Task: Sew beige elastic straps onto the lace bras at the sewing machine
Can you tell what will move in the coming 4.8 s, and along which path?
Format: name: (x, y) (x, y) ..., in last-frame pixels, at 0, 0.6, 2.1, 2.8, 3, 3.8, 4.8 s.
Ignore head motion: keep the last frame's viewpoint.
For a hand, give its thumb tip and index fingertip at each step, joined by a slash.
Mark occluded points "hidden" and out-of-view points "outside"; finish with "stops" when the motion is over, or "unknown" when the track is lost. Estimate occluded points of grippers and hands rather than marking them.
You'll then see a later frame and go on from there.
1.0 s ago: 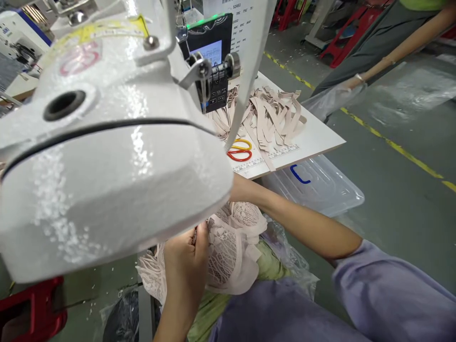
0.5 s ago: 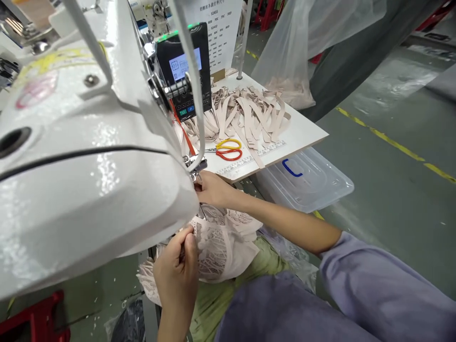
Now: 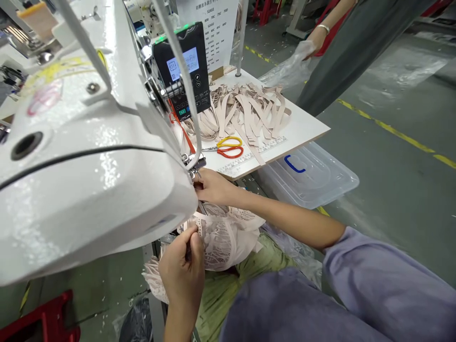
beige lace bra: (217, 239) (213, 237) (213, 233) (219, 235) (222, 235) (250, 251) (227, 273)
left hand: (194, 236)/(197, 229) (192, 237)/(180, 227) (205, 233)/(184, 217) (207, 225)/(176, 213) (211, 225)/(177, 212) (207, 252)/(199, 244) (32, 306)/(38, 315)
right hand: (187, 195)/(190, 192) (191, 193)/(193, 192) (193, 187)/(192, 185) (217, 214)/(215, 203) (218, 214)/(217, 203) (237, 227)/(226, 226) (273, 235)/(274, 225)

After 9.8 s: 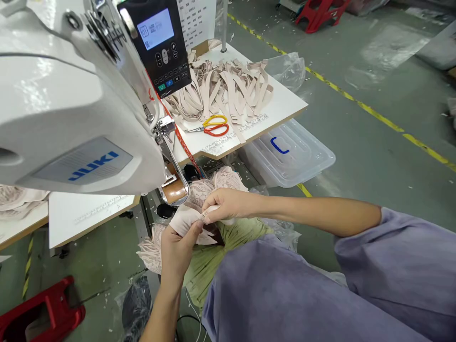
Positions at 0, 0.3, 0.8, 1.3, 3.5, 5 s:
beige lace bra: (191, 222) (189, 223) (160, 225) (165, 203) (181, 196) (203, 202)
left hand: (202, 221)/(201, 230) (198, 220)/(197, 228) (144, 269)/(128, 222) (176, 214)/(174, 195) (179, 203)/(167, 183) (231, 243)/(208, 214)
right hand: (204, 222)/(206, 222) (203, 220)/(203, 221) (181, 205)/(181, 209) (177, 191)/(185, 188) (163, 167)/(152, 158) (208, 193)/(210, 202)

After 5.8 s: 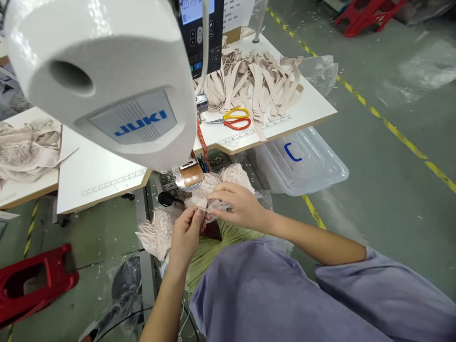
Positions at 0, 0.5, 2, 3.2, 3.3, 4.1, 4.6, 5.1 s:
beige lace bra: (203, 204) (209, 195) (187, 210) (193, 207) (191, 206) (197, 213) (188, 184) (189, 183)
red and yellow scissors: (233, 119) (233, 119) (230, 218) (237, 110) stops
left hand: (203, 209)/(208, 219) (195, 201)/(195, 215) (176, 209)/(180, 222) (183, 208)/(191, 218) (193, 216)/(199, 226) unknown
right hand: (211, 209)/(207, 198) (212, 178)/(206, 179) (225, 225)/(219, 210) (206, 192)/(200, 180) (201, 215)/(193, 214) (208, 201)/(205, 211) (193, 157)/(193, 155) (185, 145)/(187, 148)

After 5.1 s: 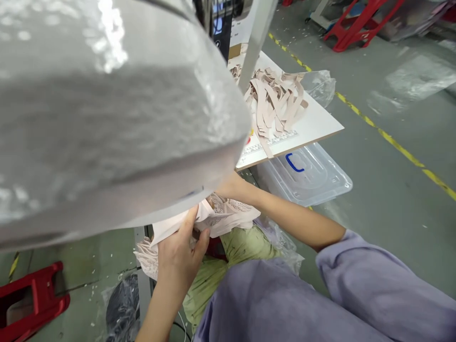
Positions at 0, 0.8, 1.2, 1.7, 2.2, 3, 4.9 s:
beige lace bra: (199, 219) (199, 218) (188, 215) (180, 216) (173, 215) (208, 212) (261, 203)
left hand: (203, 229)/(192, 206) (202, 228)/(194, 205) (201, 228)/(193, 206) (205, 226)/(198, 205) (213, 225)/(195, 198) (253, 280)/(248, 253) (184, 255)/(183, 240)
right hand: (194, 174)/(197, 177) (196, 175)/(199, 176) (204, 170)/(203, 169) (216, 197)/(220, 194) (221, 207)/(226, 200) (262, 242)/(260, 244) (382, 173)/(353, 197)

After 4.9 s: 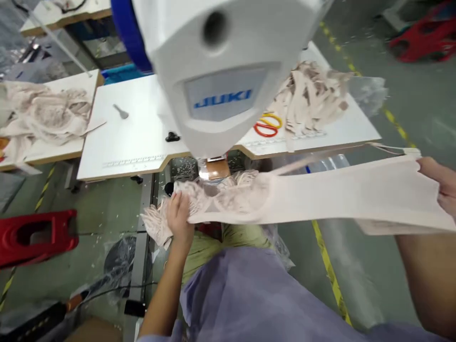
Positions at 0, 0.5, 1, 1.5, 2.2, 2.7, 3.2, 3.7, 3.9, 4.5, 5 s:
beige lace bra: (267, 198) (226, 195) (234, 190) stops
beige lace bra: (158, 223) (167, 220) (176, 258) (288, 225) (274, 218) (257, 226) (258, 207) (224, 188) (220, 189) (227, 196) (227, 196)
beige elastic strap: hidden hidden hidden hidden hidden (319, 122) (261, 171) (235, 149) (227, 156) hidden hidden
left hand: (191, 212)/(192, 200) (154, 223)/(149, 222) (186, 254)/(182, 271) (250, 194)/(248, 204) (272, 192)/(257, 187) (245, 195)/(243, 189) (260, 187)/(264, 194) (216, 172)/(215, 162) (214, 178)/(212, 163) (219, 175)/(223, 167) (220, 178)/(226, 170)
right hand: (402, 163)/(365, 187) (234, 189)/(235, 175) unknown

